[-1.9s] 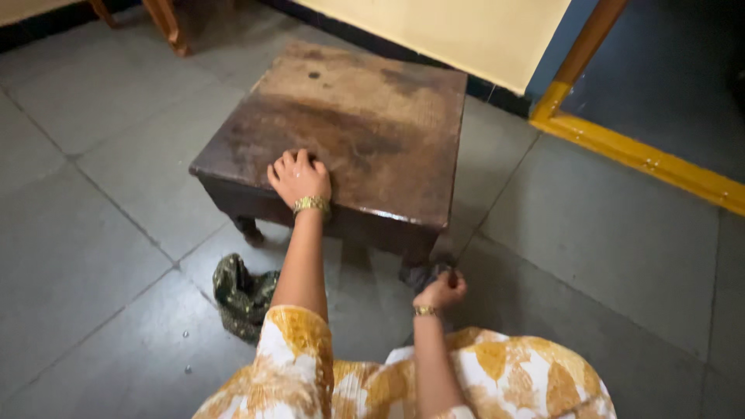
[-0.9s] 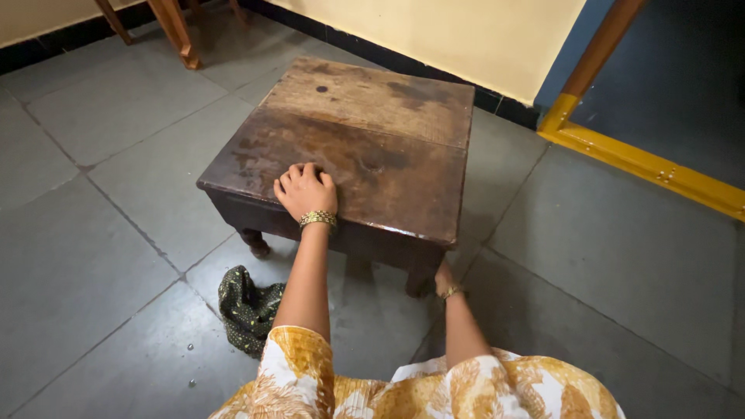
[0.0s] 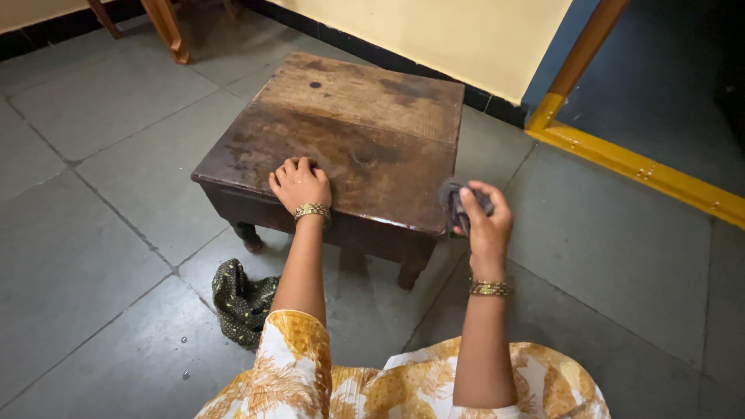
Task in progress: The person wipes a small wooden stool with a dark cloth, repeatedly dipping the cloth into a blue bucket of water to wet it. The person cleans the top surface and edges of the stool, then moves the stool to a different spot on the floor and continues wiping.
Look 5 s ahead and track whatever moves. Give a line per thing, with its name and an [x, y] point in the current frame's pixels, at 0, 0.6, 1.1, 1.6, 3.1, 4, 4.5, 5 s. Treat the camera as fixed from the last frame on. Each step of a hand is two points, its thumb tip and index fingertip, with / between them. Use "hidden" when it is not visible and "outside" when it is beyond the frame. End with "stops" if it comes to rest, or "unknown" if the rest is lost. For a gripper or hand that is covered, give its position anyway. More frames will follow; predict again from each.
dark grey wiping cloth: [461, 204] [419, 169] [410, 184] [436, 196] [390, 101] outside outside outside
left hand: [316, 169]/[312, 165] [327, 173]/[313, 161] [335, 192]/[330, 173] [347, 213]/[344, 184] [320, 96]/[299, 70] outside outside outside
right hand: [465, 191]/[470, 185] [411, 179]/[411, 162] [405, 195]/[401, 180] [391, 221]/[382, 188] [363, 85]/[374, 64] outside outside outside

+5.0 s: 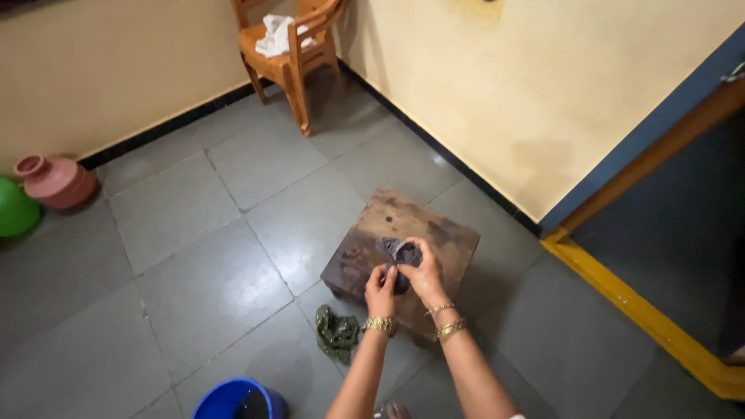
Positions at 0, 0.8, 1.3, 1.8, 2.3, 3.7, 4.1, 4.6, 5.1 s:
dark grey wiping cloth: [400, 258] [437, 250] [429, 235] [418, 213] [435, 214] [421, 236] [410, 243] [393, 236] [363, 245]
left hand: [393, 269]/[392, 267] [419, 244]/[416, 251] [429, 242]/[421, 237] [417, 203]/[409, 205] [411, 204]/[415, 211] [412, 251]/[409, 256] [392, 252]/[385, 254] [393, 253]/[378, 257] [402, 255]/[380, 257]
right hand: [399, 265]/[408, 242] [439, 235]/[446, 237] [436, 237]/[442, 222] [430, 216]/[421, 209] [445, 201]/[437, 198] [424, 238]/[415, 221] [400, 253]/[396, 236] [384, 237]/[376, 225] [365, 255]/[354, 245]

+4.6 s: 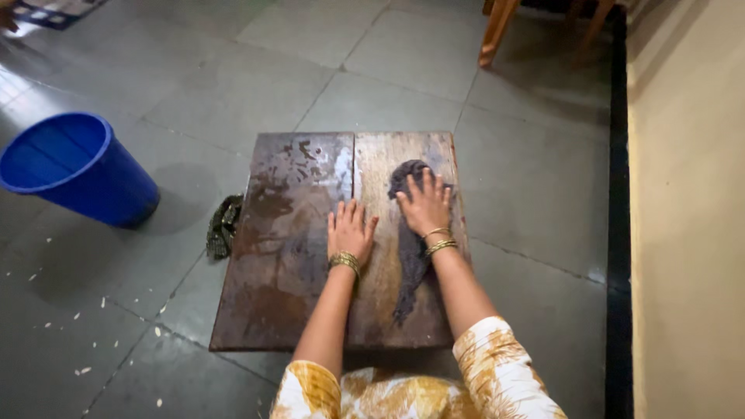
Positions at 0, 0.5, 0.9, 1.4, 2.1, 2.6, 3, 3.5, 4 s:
dark grey wiping cloth: [413, 209] [370, 178] [360, 187] [363, 203] [344, 288] [348, 280] [367, 249] [356, 303] [340, 339]
left hand: [376, 217]/[361, 204] [378, 227]/[354, 200] [376, 217]/[352, 192] [365, 230]/[355, 206] [322, 277]/[314, 247] [322, 280]/[315, 250] [322, 282]/[314, 254] [318, 294]/[310, 270] [323, 301]/[316, 276]
right hand: [399, 195]/[411, 174] [356, 188]/[362, 166] [352, 209]/[348, 183] [354, 221]/[351, 196] [358, 303]/[348, 278] [325, 290]/[323, 264] [372, 235]/[359, 220] [383, 311]/[370, 296] [329, 378]/[331, 349]

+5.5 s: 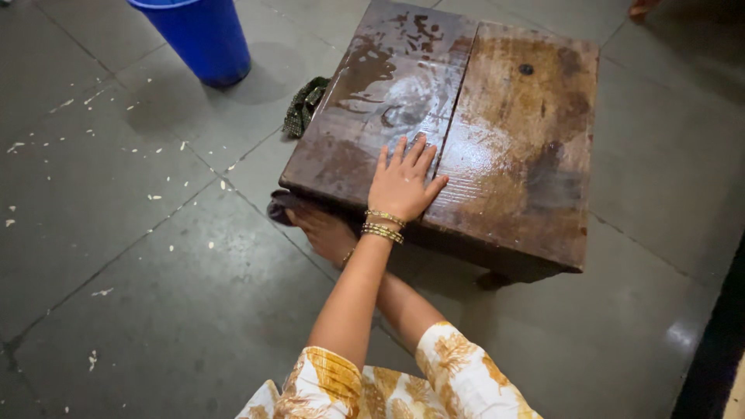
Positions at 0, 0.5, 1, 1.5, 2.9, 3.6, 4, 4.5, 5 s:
dark grey wiping cloth: [283, 207] [461, 253] [513, 278] [521, 282] [493, 290] [495, 298] [478, 289] [492, 303] [492, 307]
left hand: [445, 179]/[431, 146] [445, 181]/[429, 150] [442, 181]/[427, 148] [439, 182]/[426, 150] [437, 184]/[428, 162] [478, 238]/[474, 214] [479, 237]/[475, 213] [478, 238]/[473, 213] [481, 243]/[478, 218]
right hand: [346, 260]/[346, 244] [453, 274]/[457, 260] [476, 274]/[492, 260] [482, 275]/[497, 271] [467, 285]/[489, 274] [472, 306]/[493, 286] [458, 299]/[469, 287] [520, 300]/[531, 289] [524, 268]/[522, 261]

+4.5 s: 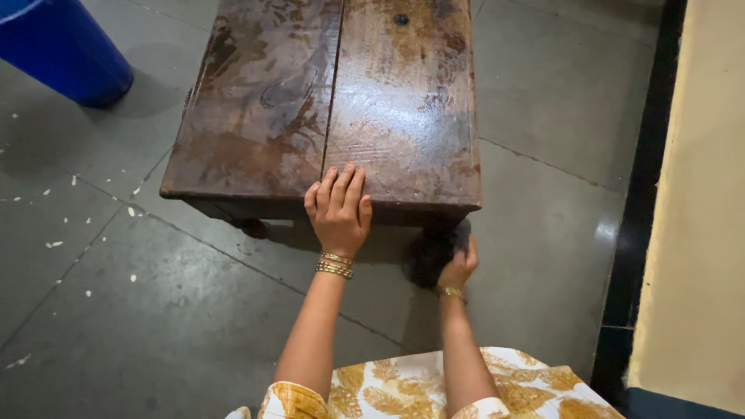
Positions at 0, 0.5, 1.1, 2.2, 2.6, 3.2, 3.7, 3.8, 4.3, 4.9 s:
dark grey wiping cloth: [433, 255] [437, 259] [430, 261] [419, 272] [411, 269] [398, 284] [404, 279] [409, 274] [425, 269] [392, 244]
right hand: [458, 246]/[466, 233] [459, 215]/[458, 208] [425, 259]/[443, 252] [441, 237]/[440, 219] [414, 252]/[431, 247] [412, 228]/[418, 222] [422, 257]/[428, 254] [438, 253]/[445, 247] [453, 221]/[441, 218] [407, 238]/[422, 234]

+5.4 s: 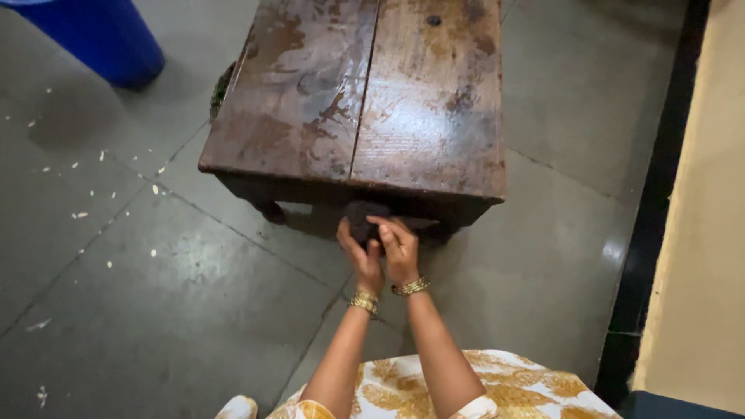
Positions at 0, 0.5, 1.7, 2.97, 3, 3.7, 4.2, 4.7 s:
dark grey wiping cloth: [365, 221] [320, 198] [273, 199] [339, 208] [332, 209] hidden hidden [383, 236]
left hand: [373, 239]/[347, 218] [311, 192]/[289, 187] [277, 198]/[237, 193] [317, 203]/[329, 185] [307, 202]/[318, 184] [309, 195]/[321, 186] [395, 193]/[414, 183] [357, 238]/[372, 224]
right hand: [381, 226]/[379, 214] [406, 158]/[406, 144] [403, 159]/[404, 142] [400, 162]/[404, 145] [400, 162]/[404, 145] [398, 164]/[402, 147] [401, 162]/[404, 146] [422, 226]/[423, 217]

